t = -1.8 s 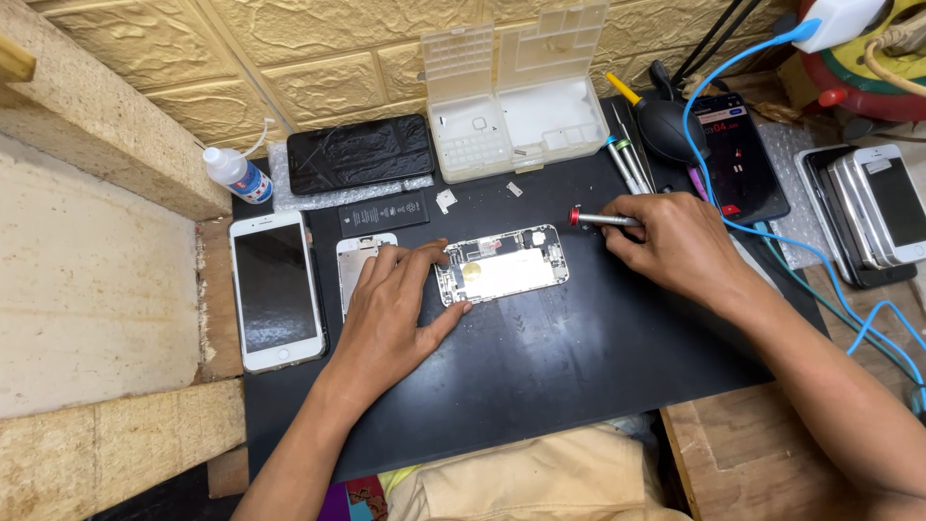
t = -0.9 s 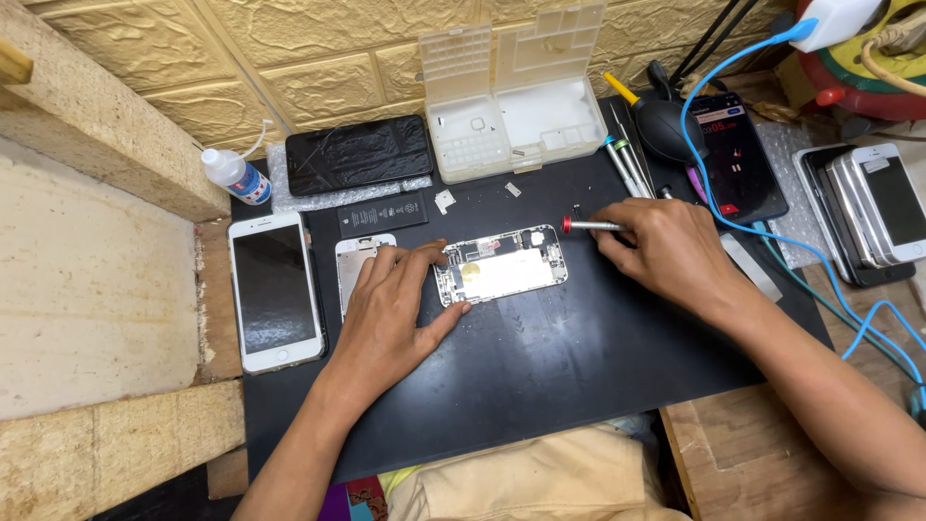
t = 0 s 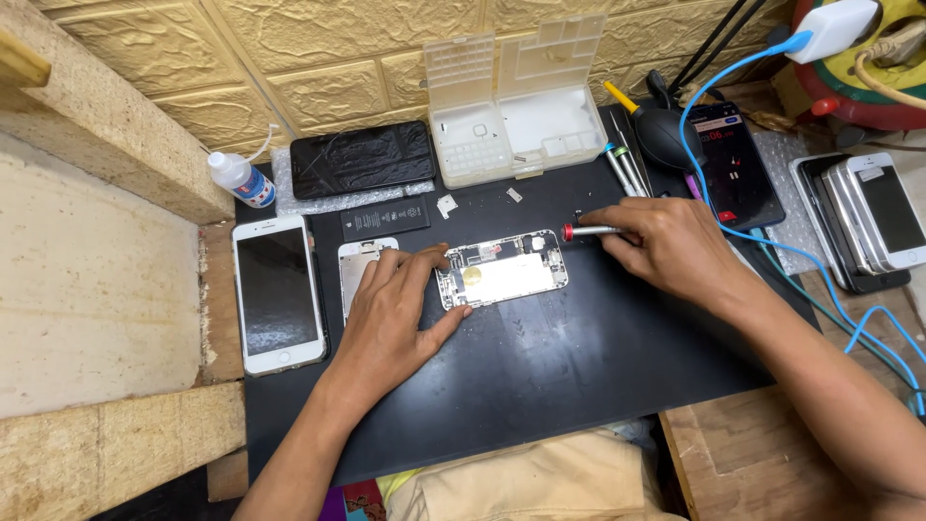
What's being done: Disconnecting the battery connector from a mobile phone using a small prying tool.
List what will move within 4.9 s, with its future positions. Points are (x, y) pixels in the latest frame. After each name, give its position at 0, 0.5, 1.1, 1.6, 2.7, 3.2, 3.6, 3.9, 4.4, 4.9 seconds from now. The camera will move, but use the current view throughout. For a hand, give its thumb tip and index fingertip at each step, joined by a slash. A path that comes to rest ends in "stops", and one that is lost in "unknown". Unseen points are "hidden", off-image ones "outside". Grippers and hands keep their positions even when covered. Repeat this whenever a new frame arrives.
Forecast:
red-capped silver screwdriver: (598, 230) (596, 231) (599, 224) (587, 198) (552, 204) (527, 239) (528, 254) (525, 255) (514, 248) (515, 242)
right hand: (603, 238)/(587, 224) (597, 239)/(586, 227) (599, 231)/(591, 220) (586, 212)/(569, 205) (543, 220)/(522, 183) (538, 237)/(530, 243) (540, 245)/(540, 246) (537, 241)/(536, 242) (534, 230)/(511, 243) (534, 231)/(514, 241)

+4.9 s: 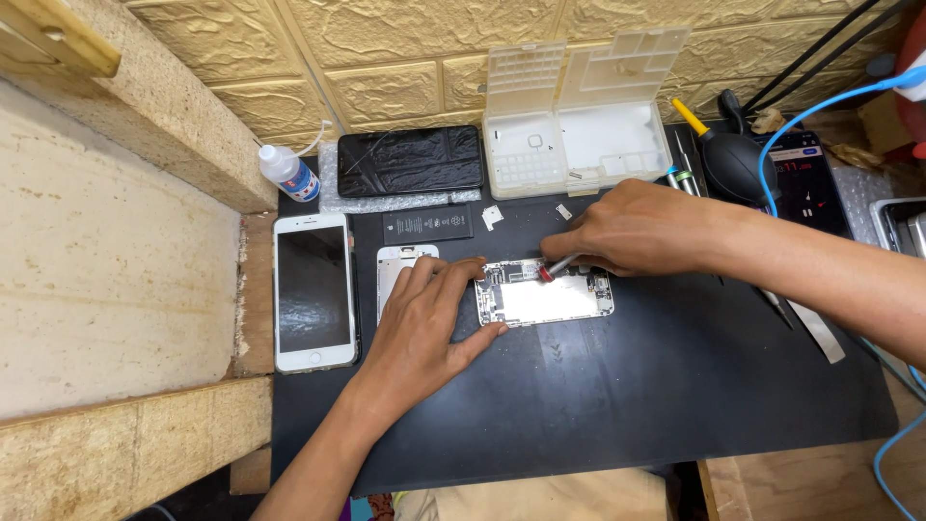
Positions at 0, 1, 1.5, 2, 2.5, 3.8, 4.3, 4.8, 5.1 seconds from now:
red-capped silver screwdriver: (561, 265) (604, 205) (628, 219) (617, 219) (610, 224) (606, 215) (593, 232) (597, 225) (612, 216)
right hand: (583, 256)/(560, 263) (593, 218)/(576, 221) (604, 232)/(666, 174) (596, 230)/(644, 182) (591, 228)/(632, 183) (592, 234)/(625, 176) (575, 252)/(614, 194) (584, 240)/(623, 184) (591, 241)/(642, 175)

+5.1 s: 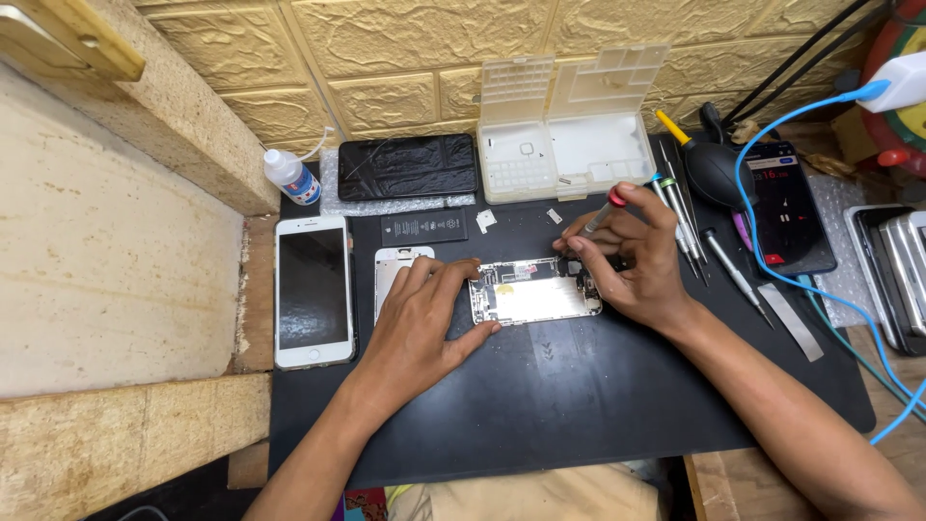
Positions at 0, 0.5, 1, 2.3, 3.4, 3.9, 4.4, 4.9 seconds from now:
red-capped silver screwdriver: (598, 219) (610, 226) (597, 231) (603, 228) (606, 210) (627, 220) (597, 242) (589, 253)
right hand: (578, 242)/(624, 179) (583, 248)/(644, 183) (578, 247)/(623, 200) (580, 244)/(630, 195) (596, 223)/(622, 188) (602, 238)/(664, 176) (581, 258)/(616, 212) (586, 264)/(611, 225)

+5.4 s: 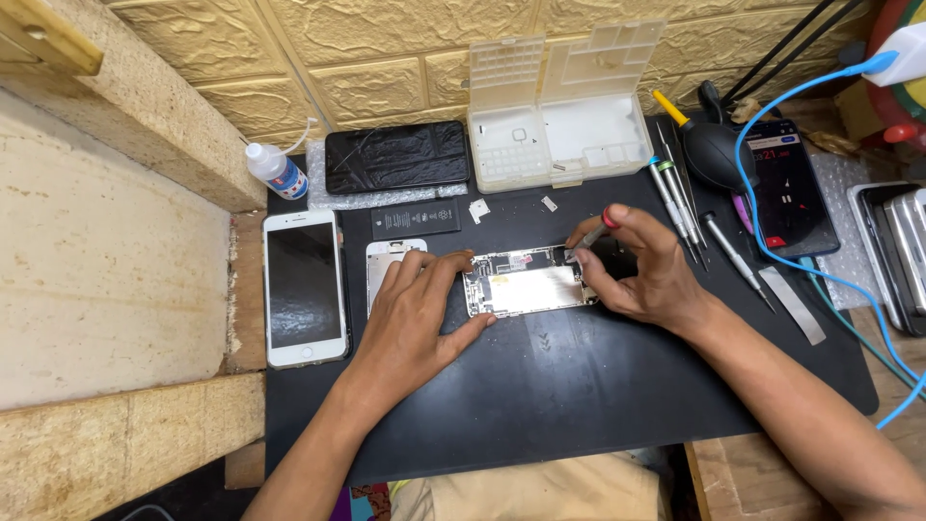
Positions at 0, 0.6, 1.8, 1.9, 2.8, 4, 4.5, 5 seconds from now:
red-capped silver screwdriver: (593, 236) (593, 230) (601, 222) (600, 222) (609, 216) (622, 208) stops
right hand: (581, 252)/(610, 210) (580, 254)/(612, 203) (581, 247)/(624, 184) (580, 245)/(624, 185) (590, 241)/(638, 174) (603, 226)/(657, 163) (599, 227)/(646, 171) (605, 221)/(644, 166)

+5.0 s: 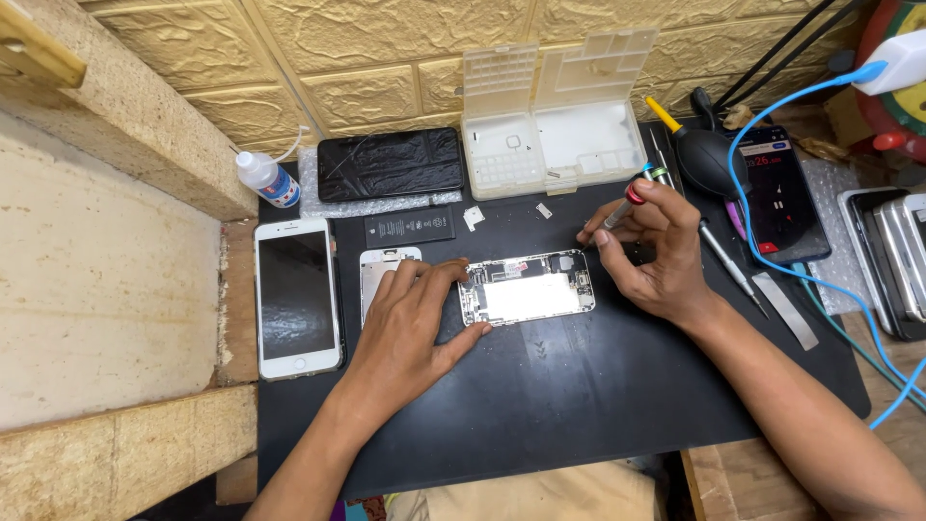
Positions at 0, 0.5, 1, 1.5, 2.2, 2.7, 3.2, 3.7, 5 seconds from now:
left hand: (480, 326)/(468, 275) (479, 325)/(468, 275) (482, 324)/(469, 274) (487, 322)/(465, 275) (487, 321)/(466, 276) (488, 323)/(471, 279) (486, 327)/(472, 295) stops
right hand: (600, 229)/(638, 175) (592, 234)/(643, 181) (594, 233)/(643, 183) (601, 228)/(642, 187) (598, 231)/(636, 191) (592, 244)/(627, 210) (608, 240)/(652, 207) (598, 234)/(638, 191) (592, 240)/(642, 177)

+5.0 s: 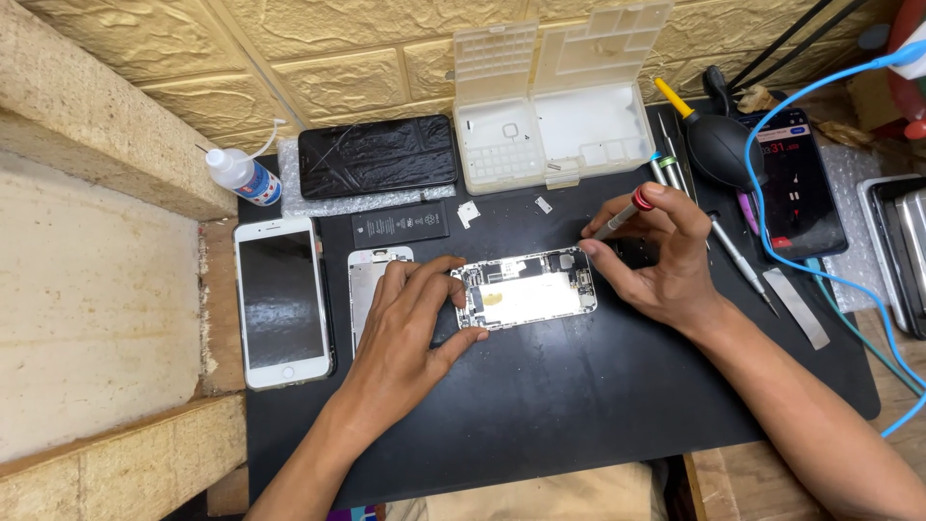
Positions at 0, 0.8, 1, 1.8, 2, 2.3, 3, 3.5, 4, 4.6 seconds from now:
red-capped silver screwdriver: (616, 220) (620, 211) (618, 216) (594, 256) (568, 277) (558, 275) (713, 181) (746, 248) (761, 242) hidden
right hand: (594, 240)/(650, 176) (599, 232)/(648, 169) (598, 235)/(647, 173) (587, 264)/(560, 250) (572, 275)/(550, 270) (570, 273)/(557, 272) (717, 198)/(715, 201) (745, 261)/(751, 258) (753, 245)/(778, 237) (684, 188)/(697, 194)

